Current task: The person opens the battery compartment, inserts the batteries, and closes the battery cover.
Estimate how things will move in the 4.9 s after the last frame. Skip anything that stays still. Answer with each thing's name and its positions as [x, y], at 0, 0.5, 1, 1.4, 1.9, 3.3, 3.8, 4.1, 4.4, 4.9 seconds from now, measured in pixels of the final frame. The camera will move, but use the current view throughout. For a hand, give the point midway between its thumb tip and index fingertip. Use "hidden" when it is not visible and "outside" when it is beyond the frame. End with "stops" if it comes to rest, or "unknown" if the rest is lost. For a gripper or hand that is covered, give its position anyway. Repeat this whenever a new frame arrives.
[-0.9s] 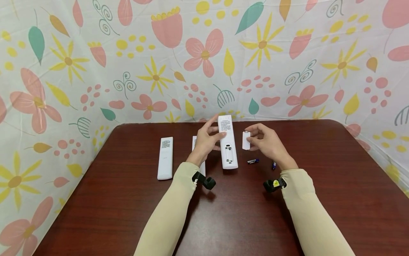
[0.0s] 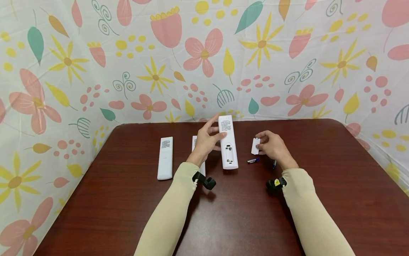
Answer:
blue battery: [253, 161] [253, 161] [253, 161] [253, 161] [252, 161] [244, 147] [234, 150] [232, 151] [230, 152] [228, 154]
right hand: [263, 142] [263, 143] [265, 143] [258, 150] [258, 161] [250, 150] [239, 153] [236, 156] [235, 155] [235, 150]

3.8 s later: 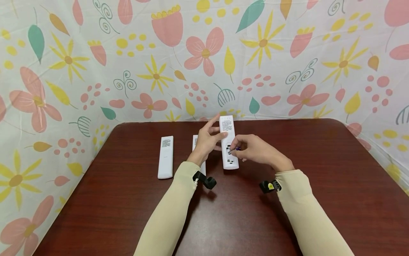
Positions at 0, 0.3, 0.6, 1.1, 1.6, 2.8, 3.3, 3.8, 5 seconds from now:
blue battery: [235, 149] [233, 151] [231, 151] [229, 154] stops
right hand: [239, 153] [237, 155] [235, 155] [236, 149] [241, 130] [236, 131] [236, 132] [236, 133] [250, 131]

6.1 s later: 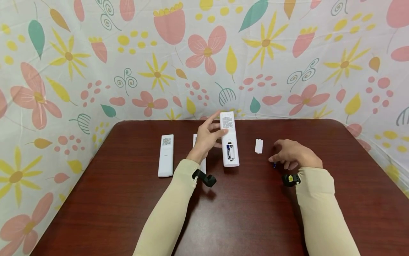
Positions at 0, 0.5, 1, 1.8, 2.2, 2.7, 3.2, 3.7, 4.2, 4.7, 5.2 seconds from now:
blue battery: [274, 164] [276, 162] [275, 155] [254, 148] [240, 149] [231, 149] stops
right hand: [278, 154] [280, 153] [278, 148] [257, 142] [244, 144] [237, 148] [236, 149] [236, 145] [237, 139] stops

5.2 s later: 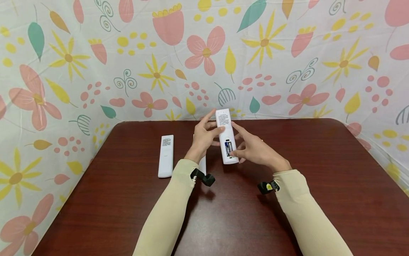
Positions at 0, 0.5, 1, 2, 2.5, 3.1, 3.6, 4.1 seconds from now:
white battery cover: hidden hidden hidden [259, 144] [259, 144] [257, 146] [252, 142] [244, 140]
right hand: [238, 138] [238, 138] [248, 137] [264, 145] [265, 145] [264, 142] [260, 138] [252, 136]

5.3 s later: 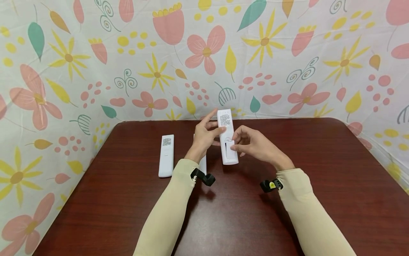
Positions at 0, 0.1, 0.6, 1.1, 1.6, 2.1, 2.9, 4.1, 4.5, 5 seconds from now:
white remote control: [228, 137] [228, 137] [228, 137] [228, 137] [229, 138] [229, 137] [229, 137] [235, 142] [238, 146] [237, 149]
white battery cover: [231, 149] [231, 149] [230, 149] [230, 150] [231, 150] [231, 151] [231, 151] [235, 154] [237, 158] [238, 161]
left hand: [228, 118] [228, 118] [229, 117] [230, 117] [230, 117] [230, 117] [230, 117] [239, 132] [242, 138] [242, 141]
right hand: [239, 145] [239, 145] [240, 143] [238, 128] [238, 128] [237, 129] [237, 129] [245, 135] [246, 140] [246, 145]

